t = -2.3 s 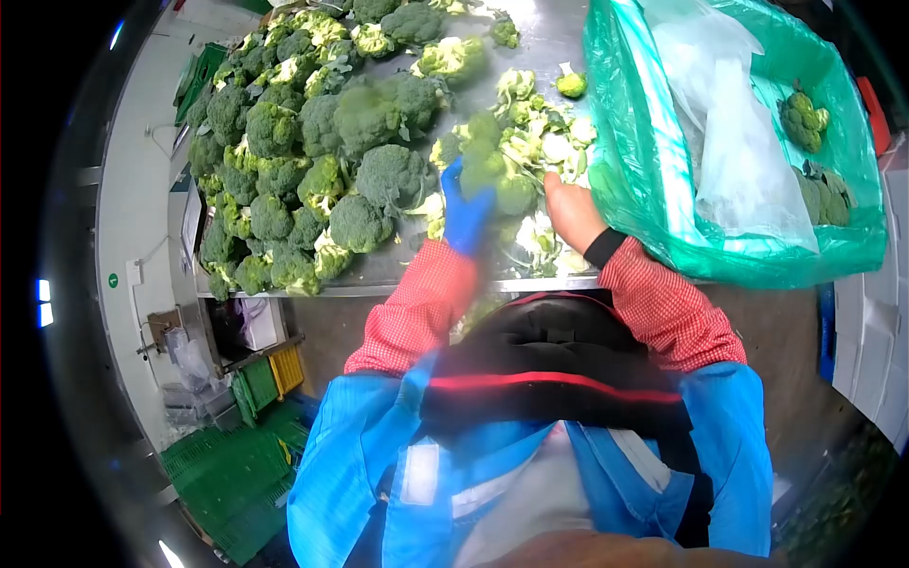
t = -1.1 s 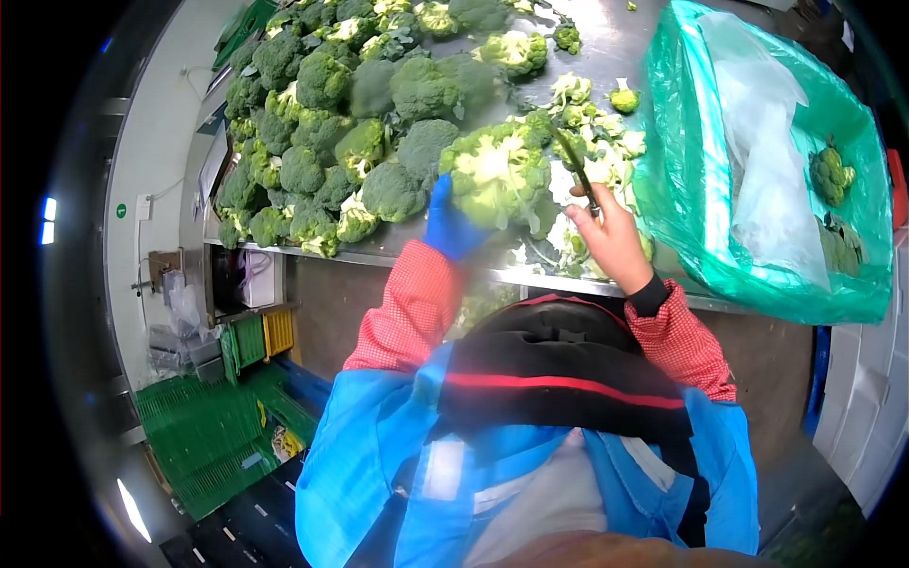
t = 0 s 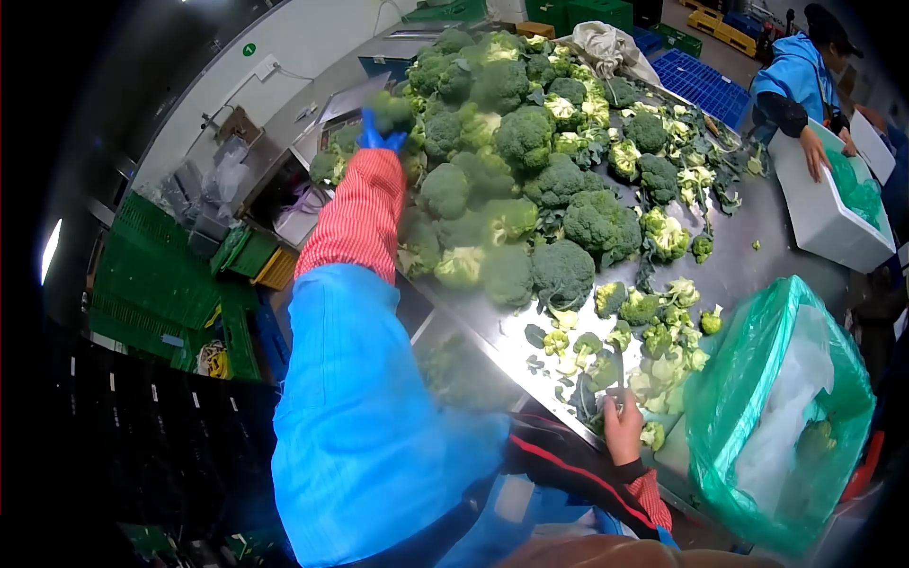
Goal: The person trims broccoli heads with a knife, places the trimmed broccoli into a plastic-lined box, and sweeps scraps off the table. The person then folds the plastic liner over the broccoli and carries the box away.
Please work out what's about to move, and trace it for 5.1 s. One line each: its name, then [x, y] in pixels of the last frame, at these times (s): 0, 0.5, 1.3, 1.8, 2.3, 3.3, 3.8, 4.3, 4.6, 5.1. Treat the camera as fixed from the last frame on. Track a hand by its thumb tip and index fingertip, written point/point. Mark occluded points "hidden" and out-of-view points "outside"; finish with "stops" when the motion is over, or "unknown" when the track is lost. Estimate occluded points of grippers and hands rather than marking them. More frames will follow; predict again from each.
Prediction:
curved knife: [619, 378] [605, 409] hidden hidden hidden [660, 376] [688, 370] [672, 357] [671, 376] [633, 395]
broccoli head: [820, 437] [820, 437] [814, 444] [806, 423] [842, 386] [638, 341] [629, 340] [632, 342] [557, 185] hidden
left hand: [366, 108]/[373, 118] [655, 190]/[655, 170] [811, 465]/[823, 448] [821, 435]/[825, 414] [860, 405]/[859, 394] [649, 347]/[641, 300] [632, 353]/[637, 302] [627, 363]/[630, 311] [544, 175]/[567, 178] [566, 67]/[562, 68]
right hand: [607, 400]/[611, 394] [603, 425]/[611, 413] [649, 493]/[650, 487] [661, 502]/[663, 495] [642, 498]/[652, 492] [656, 401]/[662, 398] [667, 383]/[666, 379] [655, 374]/[647, 372] [647, 393]/[644, 396] [614, 418]/[615, 412]

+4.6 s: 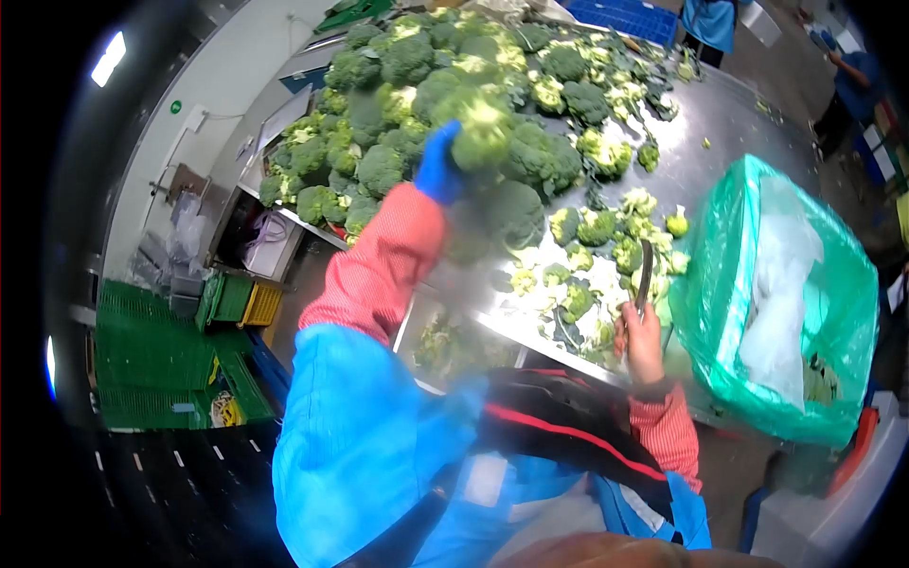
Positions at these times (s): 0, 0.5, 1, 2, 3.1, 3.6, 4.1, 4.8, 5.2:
curved knife: [645, 281] [614, 312] hidden hidden [667, 263] [629, 267] [626, 289] [632, 295] [642, 296]
broccoli head: [812, 381] [812, 381] [812, 381] [845, 379] [614, 252] [593, 257] [598, 267] [599, 277] [582, 257]
left hand: [451, 119]/[479, 119] [448, 20]/[450, 25] [817, 351]/[827, 341] [828, 374]/[862, 359] [584, 218]/[614, 235] [593, 258]/[580, 230] [603, 272]/[590, 239] [597, 277]/[586, 242] [563, 244]/[574, 233]
right hand: [625, 304]/[624, 309] [600, 340]/[601, 334] [639, 398]/[642, 387] [679, 433]/[678, 424] [648, 282]/[645, 272] [622, 286]/[628, 272] [628, 317]/[632, 314] [622, 316]/[619, 315] [637, 312]/[647, 312]

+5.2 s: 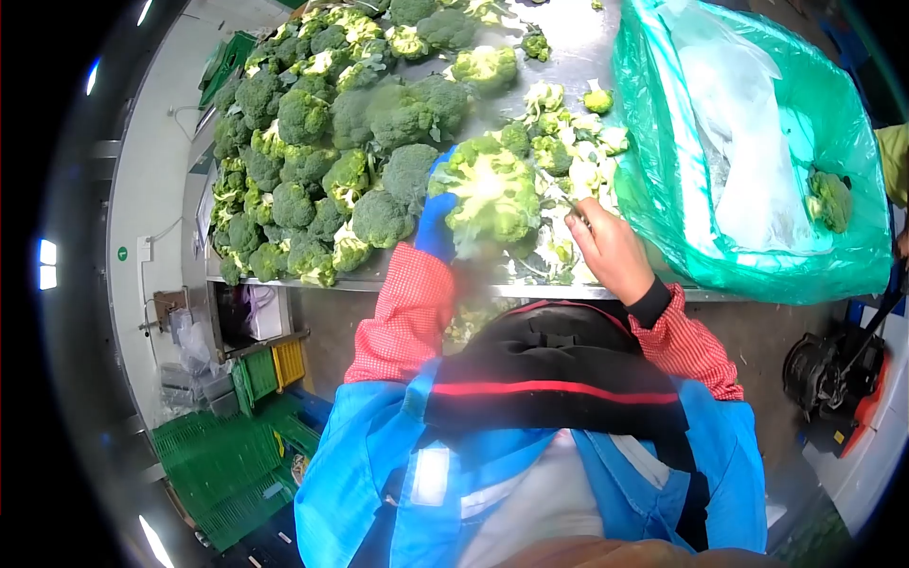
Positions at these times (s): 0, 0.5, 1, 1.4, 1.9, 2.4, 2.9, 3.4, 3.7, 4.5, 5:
curved knife: [568, 203] [529, 215] [546, 202] [577, 226] hidden hidden hidden hidden [612, 223] [580, 177] [590, 163]
broccoli head: [486, 192] [482, 211] [477, 202] [359, 60] hidden hidden hidden hidden hidden hidden hidden
broccoli head: [828, 200] [828, 200] [828, 200] [828, 200] [828, 200] [828, 181] [828, 158] [600, 84] [554, 166] [548, 161] [499, 170]
left hand: [451, 193]/[469, 171] [457, 213]/[465, 162] [462, 195]/[466, 150] [322, 57]/[354, 52] [824, 174]/[832, 162] [822, 203]/[838, 192] [835, 153]/[835, 130] [549, 43]/[584, 52] [535, 153]/[541, 144] [559, 173]/[530, 153] [470, 174]/[470, 143]
right hand: [569, 223]/[583, 217] [553, 237]/[563, 230] [562, 235]/[564, 236] [577, 249]/[581, 249] [629, 297]/[631, 281] [709, 331]/[706, 323] [697, 334]/[694, 326] [642, 317]/[648, 308] [610, 247]/[618, 228] [596, 199]/[610, 186] [585, 196]/[585, 199]

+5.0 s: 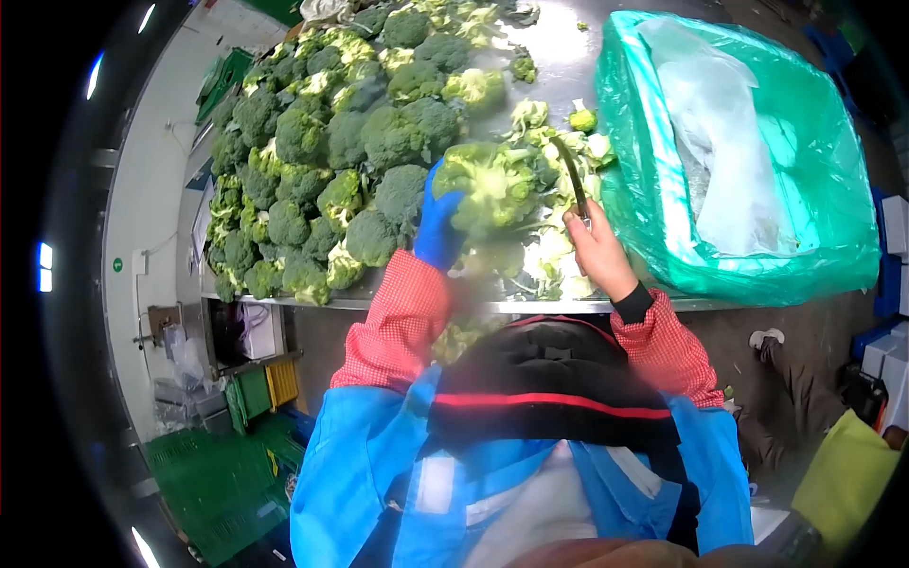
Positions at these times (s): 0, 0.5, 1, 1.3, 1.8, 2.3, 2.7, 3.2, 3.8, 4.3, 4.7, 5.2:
curved knife: [574, 180] [519, 220] [566, 199] [539, 159] [536, 237] hidden hidden hidden hidden hidden hidden hidden
broccoli head: [487, 189] [481, 208] [479, 203] [483, 202] [369, 111] hidden hidden hidden hidden hidden hidden hidden
broccoli head: hidden hidden hidden hidden hidden hidden hidden hidden [777, 170] [755, 170] [783, 175] [779, 116]
translucent white sheet: [721, 139] [721, 139] [721, 139] [721, 139] [721, 139] [721, 139] [719, 172] [728, 155] [804, 168] stops
left hand: [459, 193]/[459, 163] [468, 203]/[463, 163] [464, 202]/[450, 157] [454, 200]/[462, 163] [331, 107]/[352, 101] outside [715, 176]/[768, 140] [784, 107]/[777, 104] [844, 132]/[844, 115] [733, 194]/[763, 184] [762, 193]/[781, 165] [773, 104]/[759, 63]
right hand: [570, 212]/[570, 215] [563, 242]/[566, 236] [562, 232]/[554, 241] [527, 194]/[532, 186] [529, 255]/[535, 219] [571, 295]/[576, 281] [647, 309]/[643, 302] [664, 319]/[667, 306] [666, 323]/[666, 302] [658, 316]/[661, 308] [656, 327]/[660, 324] [647, 333]/[651, 321]

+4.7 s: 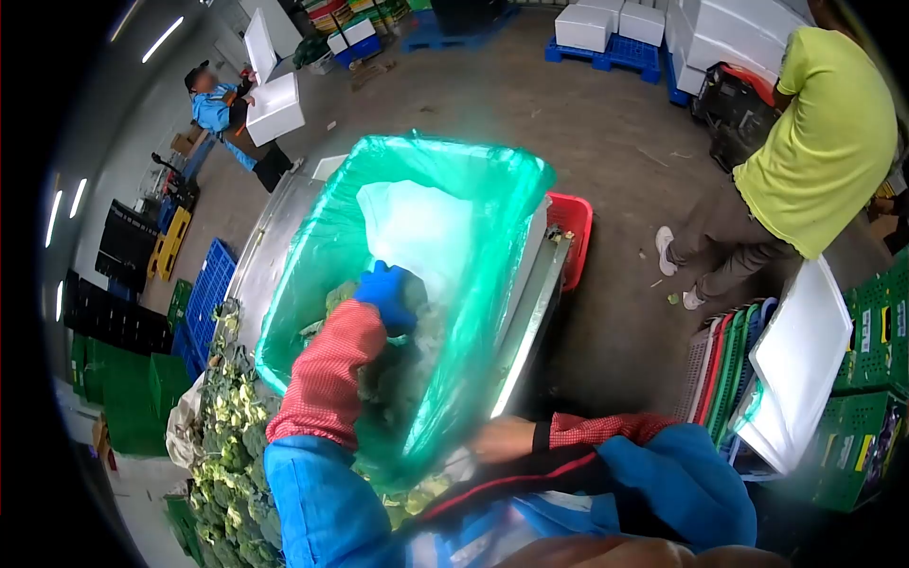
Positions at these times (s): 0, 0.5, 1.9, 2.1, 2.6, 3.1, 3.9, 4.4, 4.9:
curved knife: hidden hidden [355, 490] [360, 481] [363, 468] [349, 488] [376, 498] [372, 513] [365, 509]
broccoli head: [398, 295] [324, 315] [339, 500] [332, 504] [345, 511] [333, 524] [352, 518] [350, 521] [350, 526]
left hand: [411, 321]/[402, 275] [316, 314]/[295, 290] [354, 502]/[320, 501] [347, 499]/[317, 499] [347, 525]/[333, 513] [345, 543]/[322, 532] [364, 522]/[332, 513] [352, 524]/[328, 507] [356, 527]/[325, 501]
right hand: [489, 461]/[492, 453] [465, 491]/[463, 481] [370, 496]/[371, 490] [376, 488]/[377, 485] [379, 482]/[382, 483] [358, 512]/[361, 500] [390, 500]/[394, 494] [390, 508]/[388, 503] [384, 502]/[381, 499]

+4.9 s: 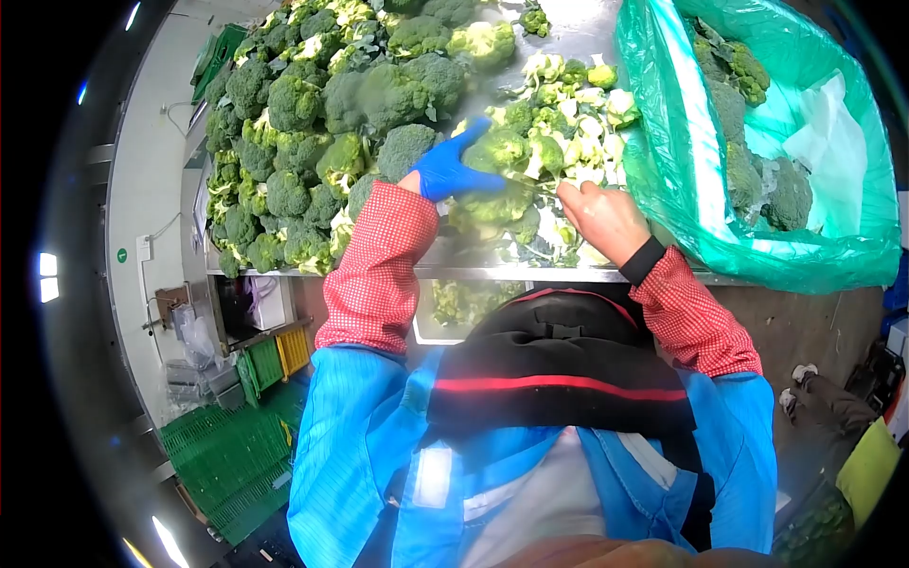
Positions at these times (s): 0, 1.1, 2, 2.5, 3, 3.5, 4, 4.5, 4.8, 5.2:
curved knife: [537, 183] [553, 115] [545, 184] [557, 171] [559, 161] [533, 140] [560, 200] [593, 173] [581, 199] hidden
broccoli head: [497, 179] [498, 189] [506, 171] [499, 165] [486, 163] [523, 209] [522, 189] [513, 184] [349, 148] [359, 152]
left hand: [499, 186]/[486, 122] [429, 154]/[479, 143] [495, 192]/[474, 151] [472, 196]/[461, 167] [450, 181]/[458, 158] [512, 201]/[500, 167] [518, 183]/[493, 146] [483, 180]/[465, 146] [324, 155]/[307, 152] [364, 133]/[307, 112]
right hand: [571, 205]/[575, 199] [553, 169]/[536, 129] [561, 207]/[563, 211] [571, 198]/[577, 196] [560, 187]/[552, 192] [554, 181]/[554, 158] [591, 224]/[600, 224] [593, 211]/[588, 218] [583, 232]/[581, 235] [598, 258]/[599, 247]

